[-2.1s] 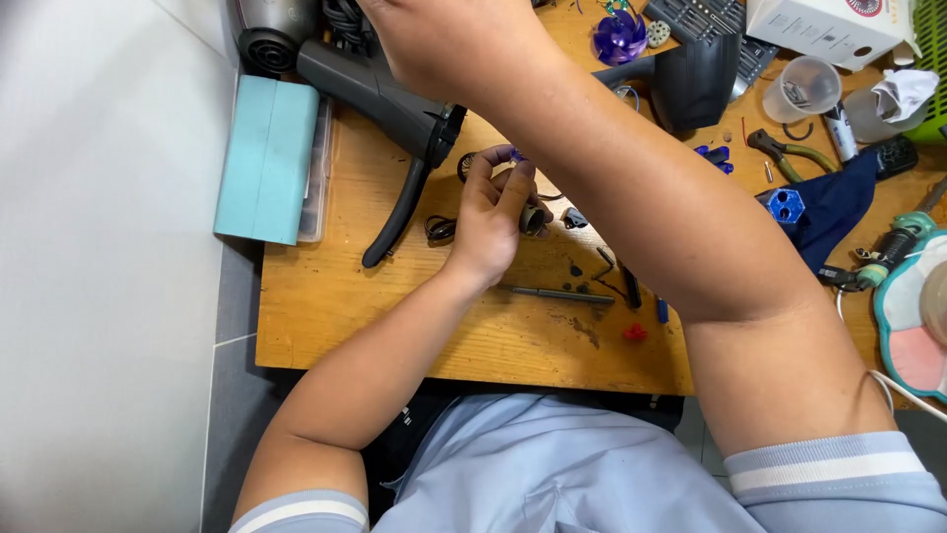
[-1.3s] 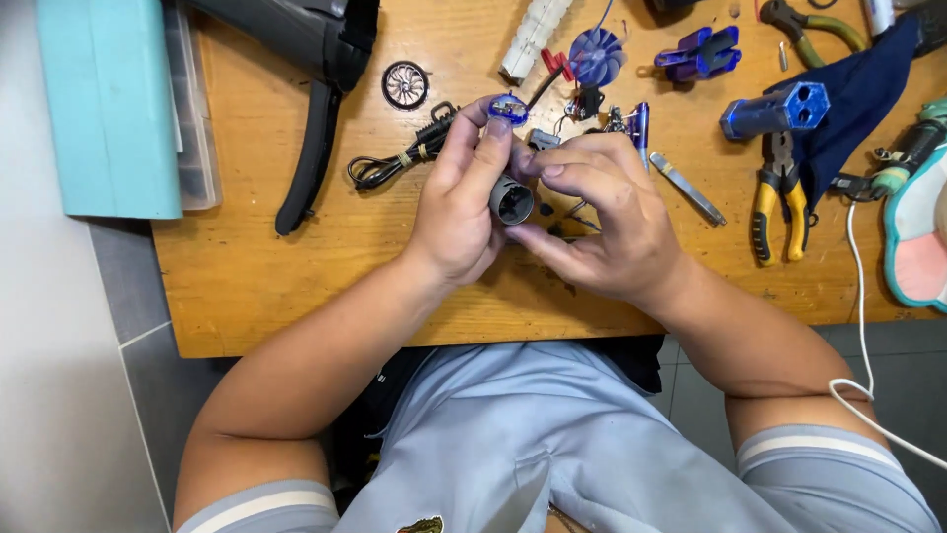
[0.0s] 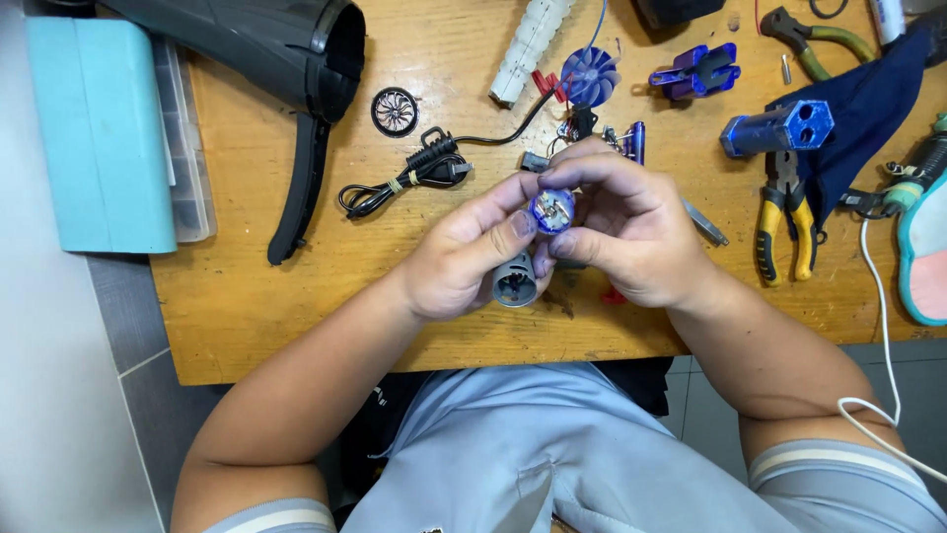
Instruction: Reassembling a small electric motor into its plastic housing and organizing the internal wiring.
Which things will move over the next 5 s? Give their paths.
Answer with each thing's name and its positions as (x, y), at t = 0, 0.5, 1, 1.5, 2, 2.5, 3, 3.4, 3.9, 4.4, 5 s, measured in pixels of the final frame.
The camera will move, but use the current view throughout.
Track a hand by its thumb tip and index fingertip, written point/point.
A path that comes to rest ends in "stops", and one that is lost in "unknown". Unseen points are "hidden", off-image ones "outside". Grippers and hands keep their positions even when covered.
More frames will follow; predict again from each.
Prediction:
gray cylindrical metal motor casing: (513, 281) (485, 229) (488, 201) (509, 205) (526, 203) (544, 213) (553, 192) (552, 195) (545, 228) (539, 238) (542, 241)
round blue motor end cap: (552, 210) (597, 186) (558, 196) (574, 193) (595, 201) (603, 189) (621, 176) (612, 181) (589, 184) (570, 205) (567, 208)
blue motor rotor with shaft and copper windings: hidden hidden hidden hidden hidden (553, 216) (550, 196) (548, 200) (542, 231) (536, 241) (542, 243)
left hand: (529, 221)/(561, 191) (468, 139)/(513, 172) (463, 138)/(502, 161) (508, 220)/(531, 170) (513, 220)/(536, 170) (543, 238)/(549, 190) (543, 221)/(560, 158) (551, 220)/(563, 155) (568, 251)/(571, 188) (560, 254)/(554, 211) (562, 251)/(553, 218)
right hand: (556, 242)/(548, 179) (577, 216)/(622, 168) (553, 231)/(561, 168) (569, 227)/(574, 161) (590, 236)/(609, 165) (603, 225)/(609, 156) (605, 203)/(636, 139) (598, 204)/(629, 144) (593, 207)/(596, 144) (573, 228)/(572, 178) (572, 226)/(565, 181)

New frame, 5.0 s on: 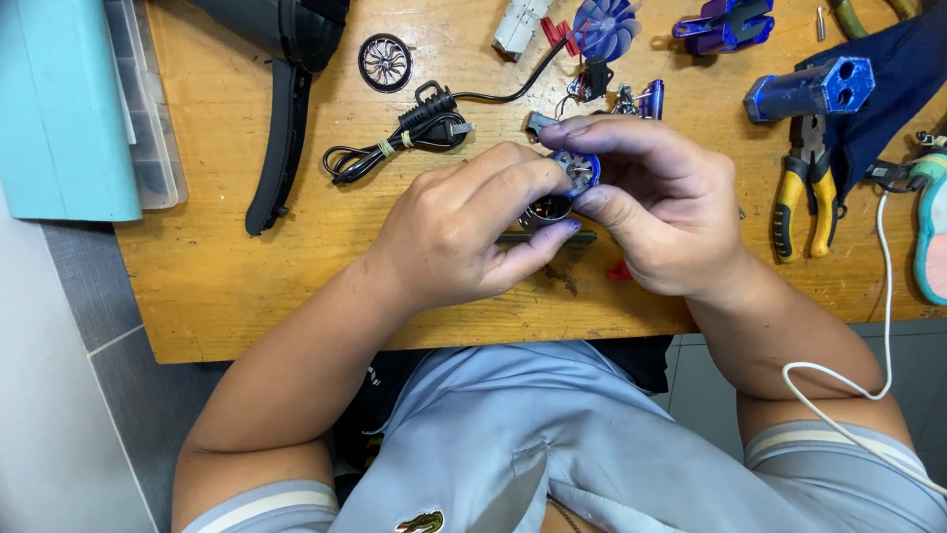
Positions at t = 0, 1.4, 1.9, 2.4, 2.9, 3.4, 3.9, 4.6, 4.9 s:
gray cylindrical metal motor casing: (547, 209) (545, 277) (548, 250) (487, 138) (536, 158) (550, 174) stops
round blue motor end cap: (576, 172) (589, 273) (595, 243) (536, 204) hidden hidden hidden hidden hidden
blue motor rotor with shaft and copper windings: (547, 210) hidden hidden (503, 174) (503, 159) (516, 177) (514, 187) (518, 178) (516, 176)
left hand: (569, 219)/(561, 182) (558, 306)/(574, 267) (563, 281)/(587, 221) (485, 140)/(475, 99) (542, 190)/(528, 119) (561, 205)/(546, 143) (561, 209)/(553, 155) (558, 201)/(553, 148) (561, 209)/(554, 150)
right hand: (581, 193)/(575, 141) (581, 308)/(596, 266) (577, 281)/(605, 250) (535, 215)/(529, 184) (575, 171)/(578, 155) (590, 170)/(591, 166) (591, 177)/(592, 174) (587, 179)/(587, 173) (585, 189)/(581, 179)

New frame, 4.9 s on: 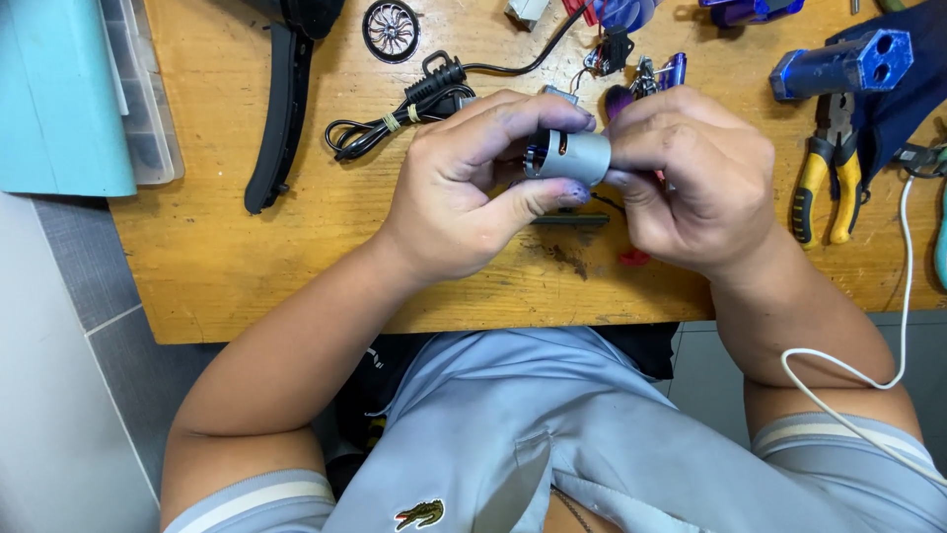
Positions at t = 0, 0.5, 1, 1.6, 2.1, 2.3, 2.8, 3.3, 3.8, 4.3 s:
gray cylindrical metal motor casing: (574, 157) (582, 184) (571, 145) (603, 145) (596, 136) (596, 135) (598, 135) (683, 82) (551, 152) hidden
blue motor rotor with shaft and copper windings: (536, 154) (549, 164) (531, 128) (556, 147) (558, 137) (556, 137) (556, 134) (528, 70) (518, 69) (459, 31)
left hand: (584, 190)/(579, 125) (579, 217)/(594, 145) (574, 184)/(531, 120) (552, 162)/(551, 141) (545, 138)/(547, 138) (541, 137)/(544, 134) (540, 136)/(542, 132) (497, 74)/(497, 69) (501, 75)/(490, 60) (434, 11)/outside
right hand: (610, 169)/(604, 158) (611, 215)/(624, 160) (583, 186)/(597, 121) (598, 176)/(600, 108) (589, 165)/(596, 101) (590, 166)/(596, 107) (593, 160)/(605, 99) (678, 121)/(702, 53) (569, 191)/(545, 129) (511, 207)/(509, 180)

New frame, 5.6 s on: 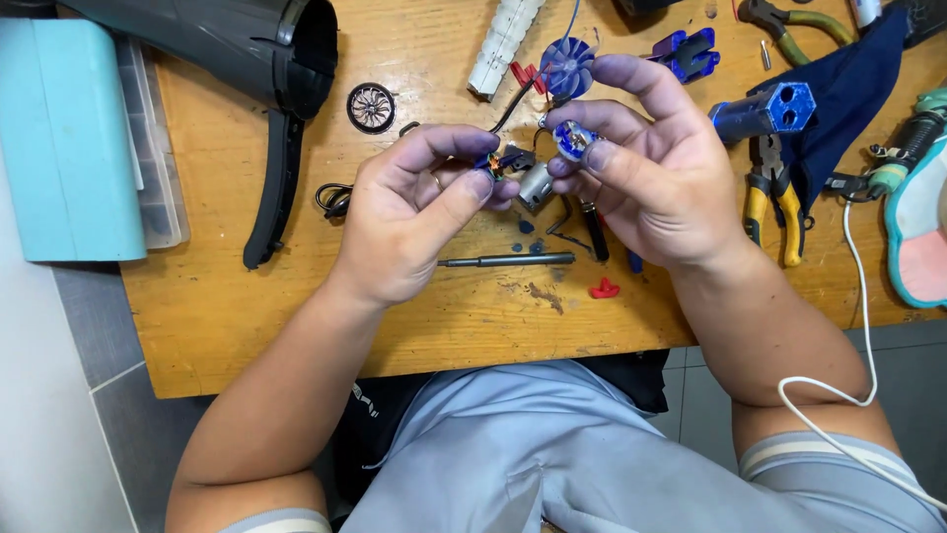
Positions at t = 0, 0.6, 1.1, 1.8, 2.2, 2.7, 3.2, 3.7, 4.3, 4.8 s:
round blue motor end cap: (576, 142) (550, 170) (539, 176) (529, 192) (530, 201) (536, 198) (544, 218) hidden hidden (531, 265)
blue motor rotor with shaft and copper windings: (493, 166) (504, 173) (514, 186) (507, 192) (506, 201) (512, 214) (533, 236) (538, 248) (535, 249) (526, 248)
left hand: (485, 184)/(490, 145) (497, 192)/(510, 151) (508, 196)/(520, 155) (500, 203)/(514, 159) (507, 215)/(516, 177) (505, 223)/(522, 194) (524, 245)/(540, 218) (539, 261)/(554, 230) (531, 258)/(550, 228) (519, 260)/(535, 227)
right hand: (593, 155)/(599, 75) (559, 193)/(597, 105) (557, 185)/(570, 150) (527, 207)/(546, 185) (526, 220)/(542, 198) (529, 228)/(544, 200) (535, 253)/(547, 219) (533, 257)/(544, 236) (521, 266)/(543, 247) (534, 303)/(541, 252)

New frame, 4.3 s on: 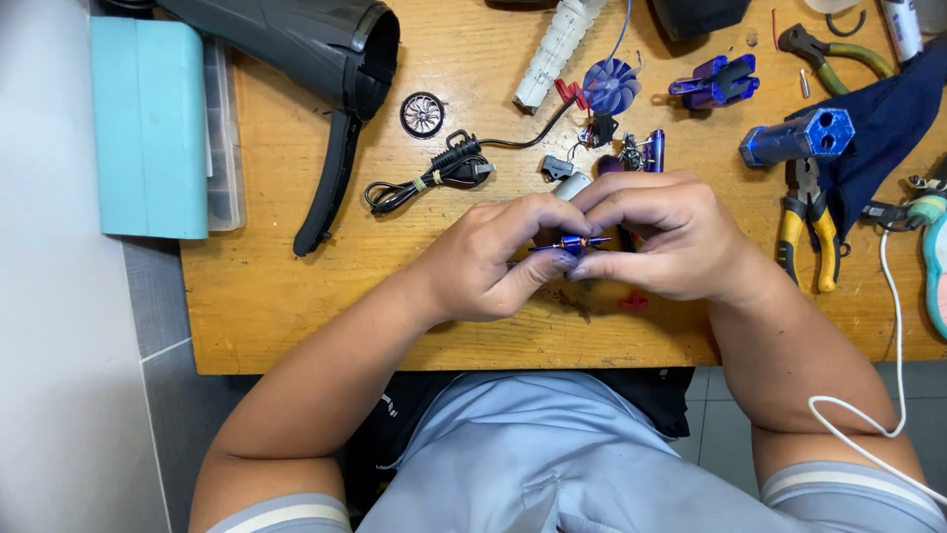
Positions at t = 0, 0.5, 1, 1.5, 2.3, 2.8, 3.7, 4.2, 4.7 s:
round blue motor end cap: hidden (568, 265) (575, 223) (584, 190) (588, 189) (582, 193) (580, 203) (580, 208) (581, 211)
blue motor rotor with shaft and copper windings: (573, 244) (563, 245) (550, 207) (564, 202) (570, 200) (560, 207) (559, 220) stops
left hand: (569, 252)/(588, 226) (556, 255)/(572, 226) (548, 225)/(555, 192) (564, 214)/(563, 186) (565, 213)/(567, 185) (561, 220)/(576, 190) (568, 235)/(587, 204) (566, 234)/(584, 204) (562, 232)/(578, 206)
right hand: (556, 262)/(578, 245) (566, 300)/(576, 251) (568, 262)/(583, 222) (571, 218)/(611, 151) (573, 214)/(613, 154) (579, 229)/(613, 158) (589, 225)/(605, 174) (586, 228)/(593, 188) (589, 227)/(593, 188)

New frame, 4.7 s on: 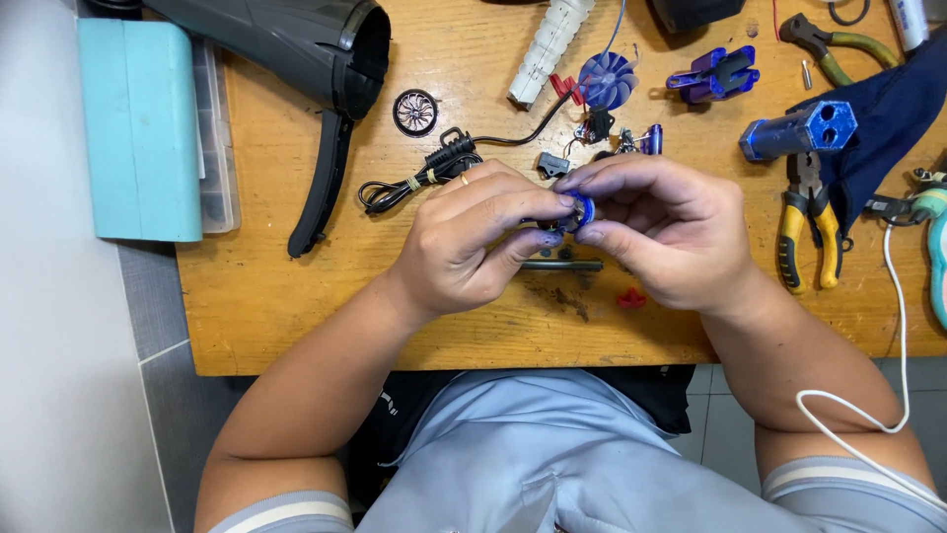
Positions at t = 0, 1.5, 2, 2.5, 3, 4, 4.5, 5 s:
left hand: (557, 235)/(573, 208) (550, 223)/(564, 198) (540, 224)/(557, 196) (545, 216)/(561, 190) (545, 210)/(553, 184) (543, 227)/(551, 195) (550, 233)/(556, 206) (547, 237)/(559, 210)
right hand: (587, 228)/(590, 189) (582, 227)/(585, 190) (582, 235)/(584, 193) (586, 221)/(590, 183) (583, 212)/(594, 174) (591, 244)/(609, 199) (610, 242)/(620, 193) (608, 239)/(607, 191)

